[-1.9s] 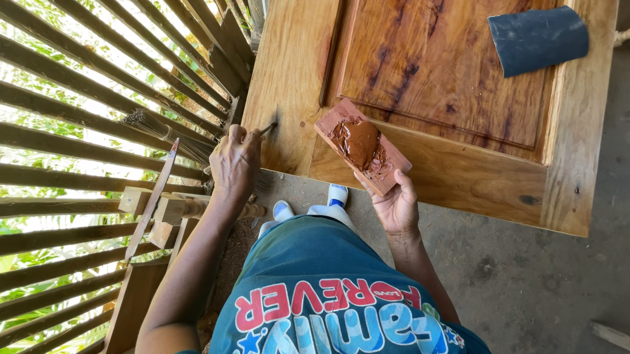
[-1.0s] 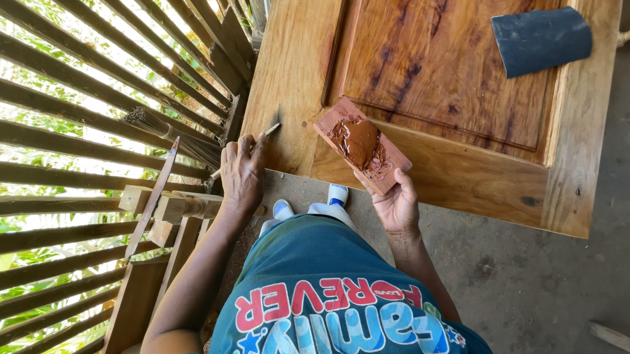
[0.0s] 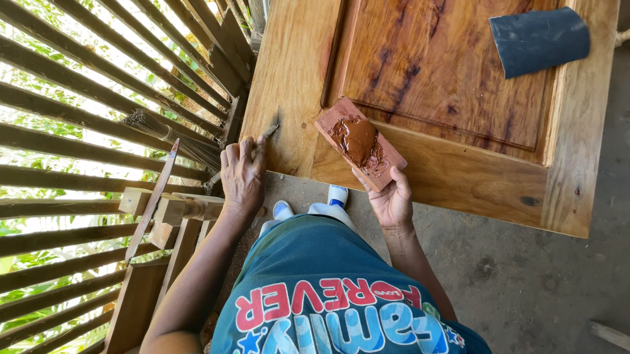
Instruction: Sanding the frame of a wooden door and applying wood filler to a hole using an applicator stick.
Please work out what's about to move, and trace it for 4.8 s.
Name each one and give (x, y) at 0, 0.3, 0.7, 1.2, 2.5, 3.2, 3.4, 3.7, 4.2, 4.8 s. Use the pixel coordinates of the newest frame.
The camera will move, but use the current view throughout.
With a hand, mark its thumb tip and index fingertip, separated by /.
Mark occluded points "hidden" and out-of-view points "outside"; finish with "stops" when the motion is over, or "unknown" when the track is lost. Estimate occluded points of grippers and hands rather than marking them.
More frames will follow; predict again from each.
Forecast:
thin wooden applicator stick: (256, 145) (259, 141) (261, 141) (261, 141) (260, 142) (258, 139) (261, 137) (263, 142) (251, 123) (251, 120)
left hand: (259, 149)/(262, 139) (257, 143)/(260, 139) (260, 152)/(266, 137) (257, 151)/(265, 142) (262, 147)/(270, 136) (257, 144)/(265, 134) (259, 144)/(266, 132) (266, 145)/(270, 135) (260, 125)/(268, 120) (262, 123)/(268, 120)

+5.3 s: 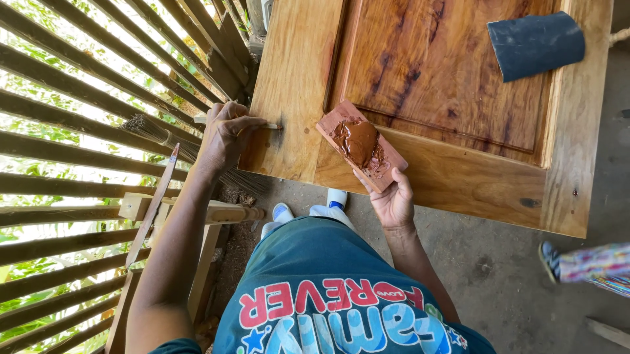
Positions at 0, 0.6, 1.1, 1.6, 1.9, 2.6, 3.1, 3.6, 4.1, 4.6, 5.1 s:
thin wooden applicator stick: (246, 123) (246, 128) (248, 127) (249, 131) (249, 124) (277, 162) (280, 158) (277, 158) (276, 162) (276, 166) (296, 177)
small wooden board with brown filler: (361, 147) (363, 146) (363, 148) (364, 145) (361, 146) (346, 145) (345, 147) stops
left hand: (259, 125)/(265, 121) (261, 130)/(267, 126) (262, 128)/(267, 124) (262, 131)/(268, 128) (256, 125)/(263, 119) (280, 161)/(284, 154) (282, 157)/(285, 152) (281, 157)/(282, 154) (283, 158)/(278, 160) (285, 161)/(281, 163) (296, 176)/(298, 178)
right hand: (396, 165)/(389, 151) (398, 166)/(390, 152) (398, 166)/(391, 152) (400, 164)/(391, 149) (396, 164)/(388, 149) (383, 163)/(380, 147) (381, 169)/(380, 150) (380, 175)/(383, 151) (378, 173)/(380, 150) (378, 171)/(378, 149) (381, 169)/(381, 149)

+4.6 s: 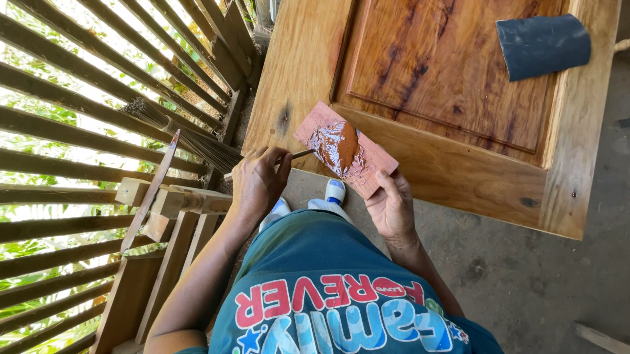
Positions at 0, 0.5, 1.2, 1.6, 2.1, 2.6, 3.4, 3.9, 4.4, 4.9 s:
thin wooden applicator stick: (282, 160) (301, 173) (265, 134) (266, 136) (262, 135) (261, 134) (262, 137) (266, 152) (267, 160) (272, 158)
small wooden board with brown filler: (345, 150) (349, 151) (364, 154) (365, 154) (368, 148) (370, 147) (369, 146) (364, 136) (364, 133) (369, 139)
left hand: (290, 157)/(286, 159) (301, 171)/(302, 174) (269, 131)/(267, 132) (271, 133)/(268, 132) (275, 132)/(271, 129) (273, 131)/(272, 132) (264, 136)/(265, 135) (266, 160)/(265, 150) (269, 172)/(265, 158) (274, 163)/(274, 153)
right hand: (380, 173)/(381, 153) (383, 171)/(383, 153) (398, 175)/(397, 160) (400, 174)/(399, 159) (405, 170)/(402, 154) (406, 170)/(402, 154) (405, 169)/(401, 153) (403, 156)/(396, 137) (406, 142)/(393, 124) (409, 142)/(394, 126)

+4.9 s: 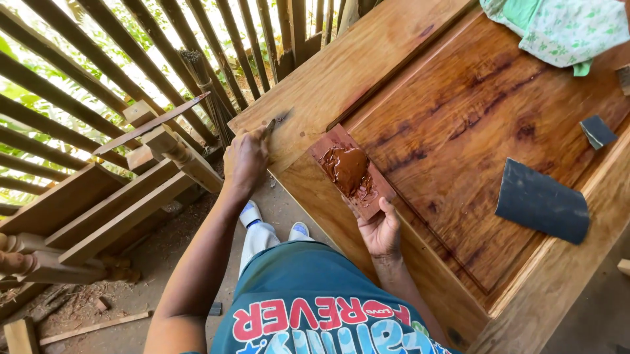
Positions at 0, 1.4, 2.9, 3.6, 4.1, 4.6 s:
thin wooden applicator stick: (266, 134) (269, 133) (266, 135) (263, 132) (264, 137) (256, 123)
left hand: (264, 138)/(270, 132) (266, 142)/(271, 129) (260, 145)/(268, 131) (260, 140)/(269, 127) (263, 142)/(270, 131) (257, 123)/(263, 121)

